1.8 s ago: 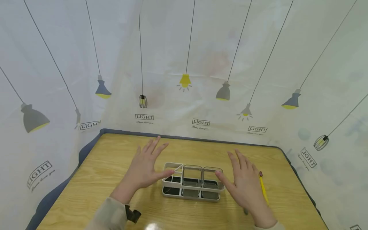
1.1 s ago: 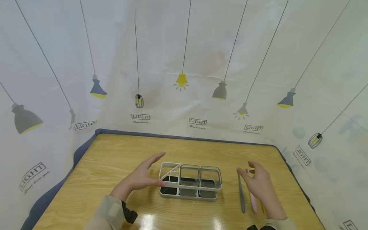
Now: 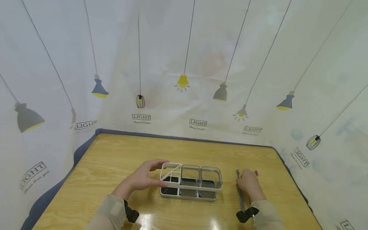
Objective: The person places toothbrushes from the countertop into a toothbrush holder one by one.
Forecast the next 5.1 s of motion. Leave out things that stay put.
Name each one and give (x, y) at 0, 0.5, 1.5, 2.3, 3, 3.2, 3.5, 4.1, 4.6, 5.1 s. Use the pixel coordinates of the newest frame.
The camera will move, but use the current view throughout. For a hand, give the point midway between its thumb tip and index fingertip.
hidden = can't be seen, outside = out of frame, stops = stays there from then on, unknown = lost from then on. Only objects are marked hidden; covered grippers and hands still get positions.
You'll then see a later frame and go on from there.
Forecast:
gray toothbrush: (240, 191) (241, 190) (243, 159) (234, 149) (213, 144) (209, 143) (202, 142) (188, 148) (182, 154) (177, 164)
right hand: (238, 177) (239, 175) (242, 147) (234, 139) (215, 136) (210, 135) (203, 135) (190, 140) (182, 146) (178, 157)

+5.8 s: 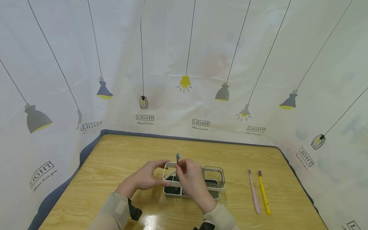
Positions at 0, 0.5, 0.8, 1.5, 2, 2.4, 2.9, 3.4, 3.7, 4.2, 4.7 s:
pink toothbrush: (254, 192) (254, 192) (254, 192) (254, 192) (254, 192) (254, 192) (255, 190) (256, 191) (256, 191) (256, 187) (254, 183)
right hand: (178, 164) (177, 165) (181, 162) (229, 149) (248, 155) (249, 167) (248, 176) (249, 176) (249, 177) (249, 172) (246, 165)

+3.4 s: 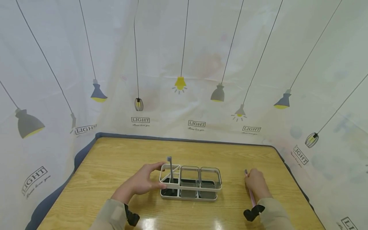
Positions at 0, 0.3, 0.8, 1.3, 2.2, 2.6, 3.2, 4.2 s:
pink toothbrush: (251, 191) (251, 191) (250, 187) (248, 183) (243, 173) (239, 167) (233, 160) (214, 153)
right hand: (245, 176) (245, 176) (245, 172) (242, 165) (240, 155) (236, 150) (233, 144) (214, 139)

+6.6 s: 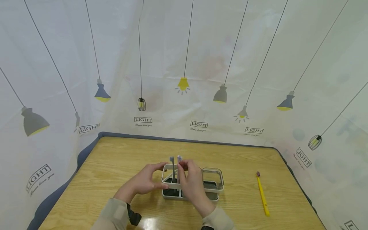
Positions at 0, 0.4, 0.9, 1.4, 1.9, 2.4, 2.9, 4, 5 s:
yellow toothbrush: (262, 193) (262, 193) (262, 193) (262, 193) (262, 193) (262, 193) (262, 193) (262, 194) (261, 170)
right hand: (179, 163) (179, 165) (187, 165) (212, 150) (243, 149) (254, 159) (258, 170) (256, 177) (258, 152)

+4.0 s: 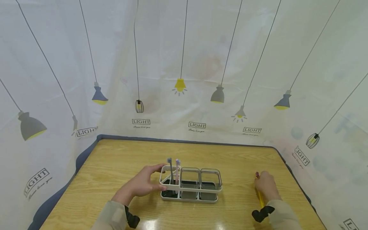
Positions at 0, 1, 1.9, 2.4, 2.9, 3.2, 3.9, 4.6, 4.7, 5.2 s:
yellow toothbrush: (260, 194) (258, 170) (245, 150) (226, 150) (195, 154) (183, 157) (178, 169) (177, 177) (176, 178) (175, 180)
right hand: (255, 176) (256, 152) (247, 136) (228, 137) (197, 141) (186, 144) (179, 156) (178, 166) (177, 167) (174, 169)

